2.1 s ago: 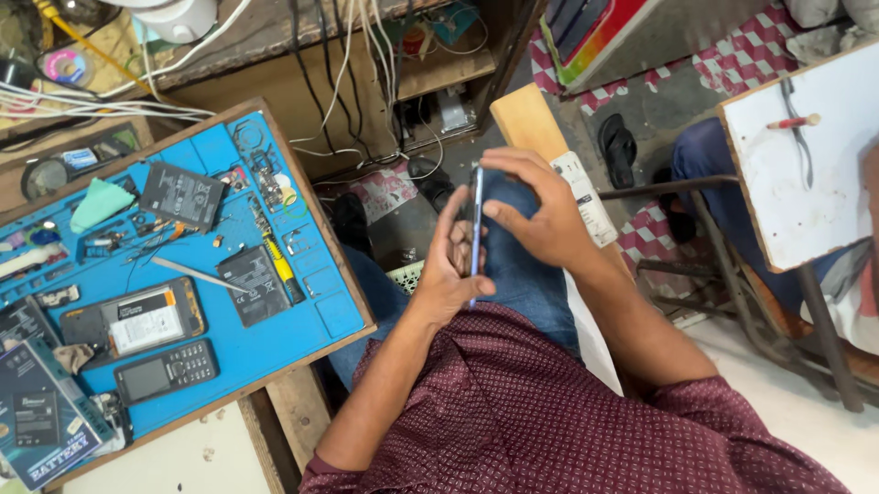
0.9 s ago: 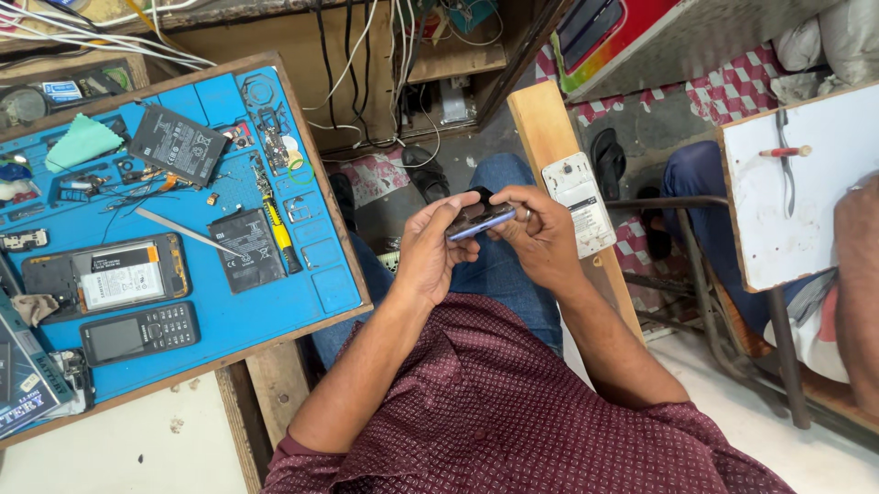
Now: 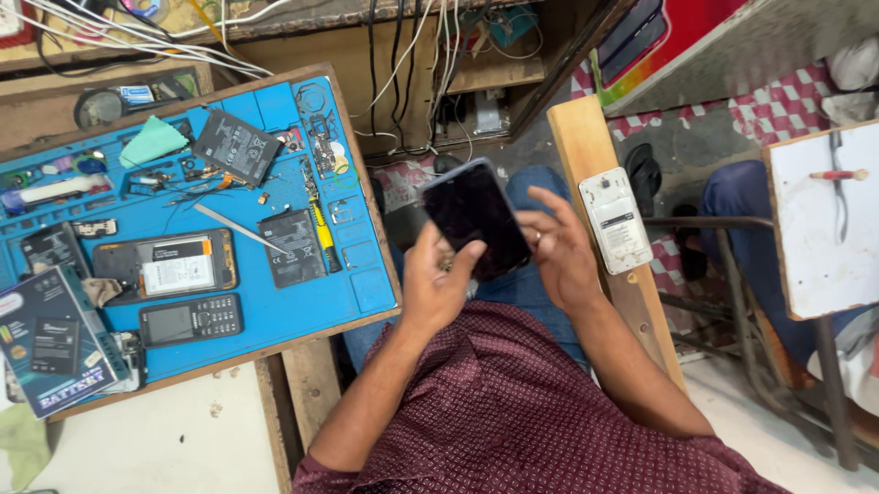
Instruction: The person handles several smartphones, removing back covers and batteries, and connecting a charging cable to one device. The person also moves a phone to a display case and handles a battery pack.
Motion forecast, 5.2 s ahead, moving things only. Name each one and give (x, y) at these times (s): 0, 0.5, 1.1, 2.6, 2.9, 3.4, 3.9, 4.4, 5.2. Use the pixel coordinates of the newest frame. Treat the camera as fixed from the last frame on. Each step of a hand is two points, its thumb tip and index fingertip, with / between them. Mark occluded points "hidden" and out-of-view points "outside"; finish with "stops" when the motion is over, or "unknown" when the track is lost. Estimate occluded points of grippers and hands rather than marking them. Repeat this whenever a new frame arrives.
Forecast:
purple smartphone with cracked screen: (477, 220) (223, 357) (346, 356) (389, 295) (352, 241) (400, 253) (374, 219) (392, 260) (416, 271)
bunch of white charging cables: (448, 62) (444, 63) (433, 53) (363, 182) (393, 162) (445, 210) (440, 189) (441, 215) (420, 199)
left hand: (476, 244)/(463, 217) (196, 409)/(260, 337) (333, 397)/(388, 319) (424, 340)/(421, 254) (376, 276)/(383, 208) (404, 272)/(427, 226) (326, 210)/(404, 199) (369, 272)/(429, 245) (437, 283)/(436, 247)
right hand: (540, 234)/(533, 193) (436, 93)/(448, 88) (412, 97)/(419, 95) (500, 294)/(465, 285) (634, 263)/(614, 250) (641, 219)/(602, 210) (505, 256)/(474, 225) (508, 212)/(507, 193) (534, 203)/(525, 178)

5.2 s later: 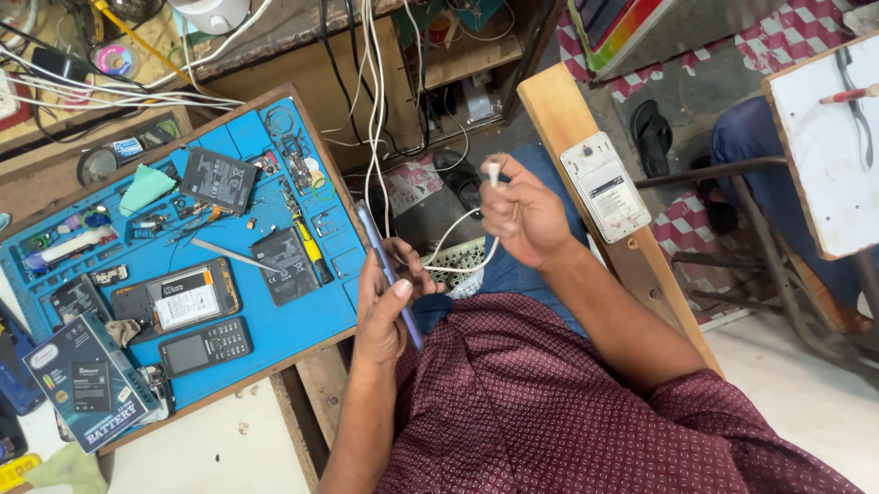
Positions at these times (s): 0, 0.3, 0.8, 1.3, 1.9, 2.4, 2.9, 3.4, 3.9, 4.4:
purple smartphone with cracked screen: (390, 274) (401, 282) (431, 309) (486, 315) (417, 267) (446, 280) (339, 286) (425, 264) (393, 228) (395, 213)
bunch of white charging cables: (379, 206) (372, 181) (386, 196) (404, 191) (376, 169) (407, 164) (328, 144) (370, 69) stops
single white charging cable: (419, 62) (419, 62) (413, 27) (386, 72) (432, 124) (394, 173) (346, 299) (485, 203) (459, 207) (476, 220)
left hand: (408, 283)/(408, 248) (419, 293)/(410, 256) (457, 332)/(437, 291) (497, 351)/(468, 289) (449, 282)/(395, 247) (469, 335)/(459, 261) (354, 292)/(347, 241) (450, 291)/(423, 261) (383, 237)/(400, 190) (333, 192)/(381, 176)
right hand: (501, 189)/(488, 167) (443, 159)/(447, 128) (414, 56)/(424, 20) (391, 89)/(389, 85) (443, 212)/(435, 199) (475, 240)/(446, 243) (641, 240)/(629, 226) (623, 141)/(599, 140) (531, 212)/(513, 197) (454, 260)/(458, 243)

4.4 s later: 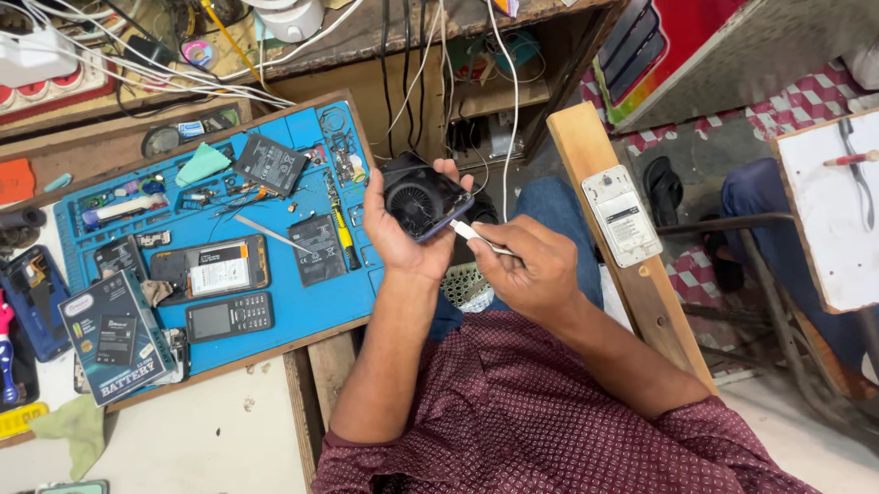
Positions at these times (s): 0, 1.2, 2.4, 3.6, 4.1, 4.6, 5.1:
purple smartphone with cracked screen: (423, 199) (383, 200) (369, 221) (357, 218) stops
single white charging cable: (511, 144) (462, 107) (461, 120) (459, 128) stops
left hand: (371, 173)/(416, 163) (313, 216)/(388, 141) (294, 233)/(388, 175) (285, 226)/(376, 178) stops
right hand: (473, 241)/(479, 225) (451, 257)/(452, 245) (433, 268)/(425, 268) (439, 273)/(432, 270) stops

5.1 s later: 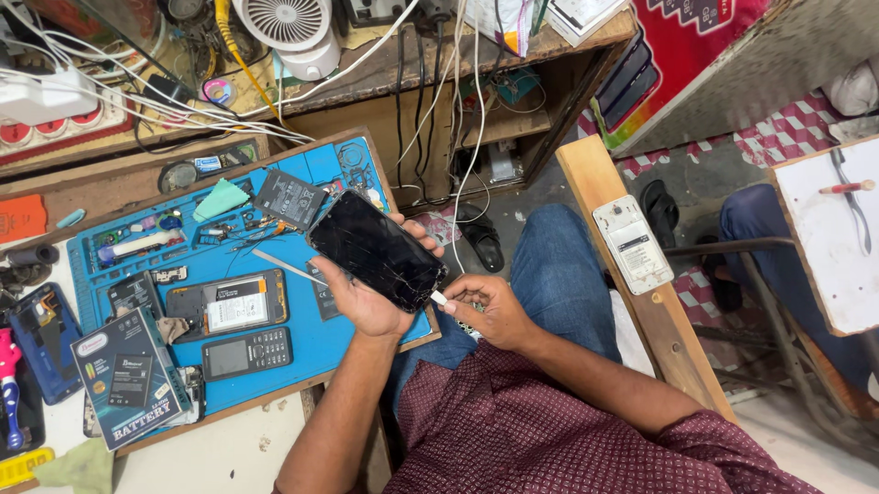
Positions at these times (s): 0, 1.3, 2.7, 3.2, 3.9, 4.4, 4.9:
purple smartphone with cracked screen: (376, 251) (378, 250) (384, 251) (387, 253) (424, 225) stops
left hand: (308, 262)/(395, 218) (314, 259)/(401, 220) (320, 258)/(406, 219) (320, 262)/(409, 217) (413, 238)/(401, 209) (424, 244)/(402, 207) (424, 241)/(405, 208)
right hand: (447, 307)/(442, 303) (448, 307)/(446, 305) (449, 308)/(448, 305) (449, 312)/(448, 299) (476, 273)/(468, 280) stops

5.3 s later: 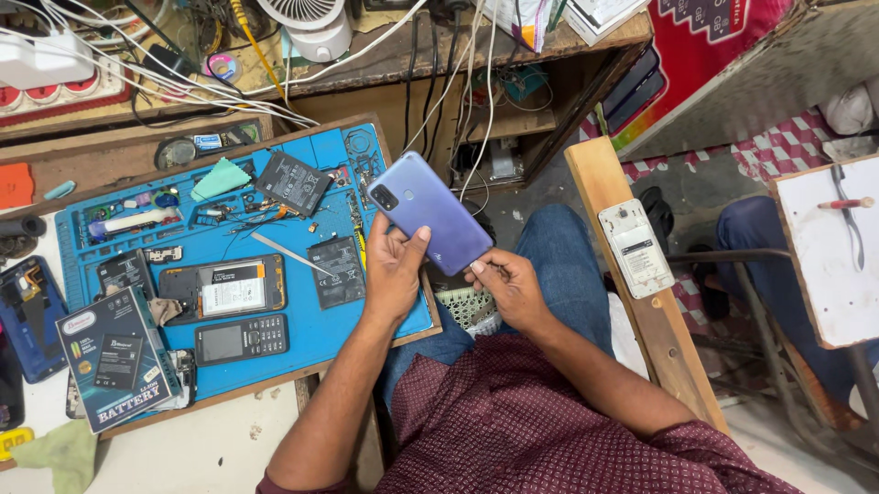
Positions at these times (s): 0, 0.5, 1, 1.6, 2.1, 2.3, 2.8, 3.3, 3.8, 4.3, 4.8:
purple smartphone with cracked screen: (430, 213) (427, 215) (416, 226) (412, 241) (425, 229) (430, 235) (436, 237) (432, 238) (428, 236) (429, 236) (426, 243)
single white charging cable: (481, 154) (483, 155) (482, 166) (490, 172) (513, 164) (513, 168) (501, 171) (496, 171) (499, 169) (500, 167) (510, 187)
left hand: (426, 230)/(409, 197) (423, 231)/(408, 199) (426, 238)/(400, 202) (376, 230)/(410, 187) (400, 225)/(417, 214) (408, 222)/(422, 219) (419, 224)/(432, 215) (432, 230)/(432, 221) (430, 228)/(429, 219) (431, 227)/(430, 217) (449, 259)/(451, 218)
right hand: (475, 266)/(466, 270) (474, 269)/(467, 270) (464, 275)/(465, 271) (458, 292)/(461, 283) (483, 269)/(484, 257) (490, 262)/(480, 248) (485, 261)/(473, 253) (481, 263)/(469, 253) (482, 264)/(467, 257) (481, 264)/(467, 258) (481, 281)/(472, 271)

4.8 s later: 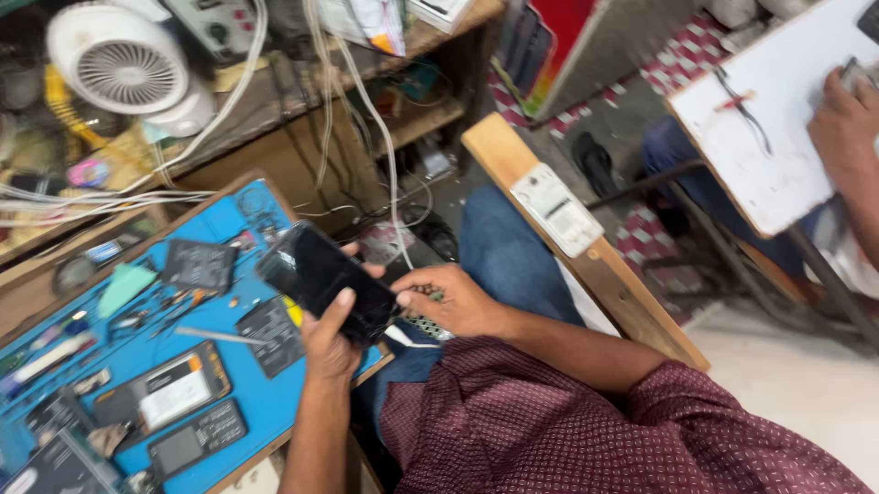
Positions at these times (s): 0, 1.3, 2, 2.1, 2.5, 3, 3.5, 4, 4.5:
purple smartphone with cracked screen: (328, 284) (317, 295) (273, 315) (277, 317) (284, 322) (301, 321) (305, 307) (328, 307) (301, 289)
white phone without back cover: (556, 210) (601, 191) (737, 212) (740, 207) (749, 173) (754, 133) (769, 116) hidden hidden
single white charging cable: (394, 199) (416, 207) (379, 220) (380, 222) (389, 222) (405, 209) (400, 192) (337, 197) (296, 201)
left hand: (354, 293)/(349, 248) (322, 309)/(333, 261) (272, 299)/(294, 296) (273, 308)/(294, 298) (276, 318)/(294, 294) (302, 331)/(307, 290) (307, 320)/(315, 266) (293, 314)/(326, 259) (329, 334)/(287, 294)
right hand: (404, 298)/(395, 290) (647, 203)/(599, 182) (726, 220)/(756, 210) (728, 217)/(759, 205) (735, 188)/(760, 167) (741, 148)/(749, 126) (753, 149)/(754, 129) (616, 121)/(623, 104) (347, 315)/(307, 295)

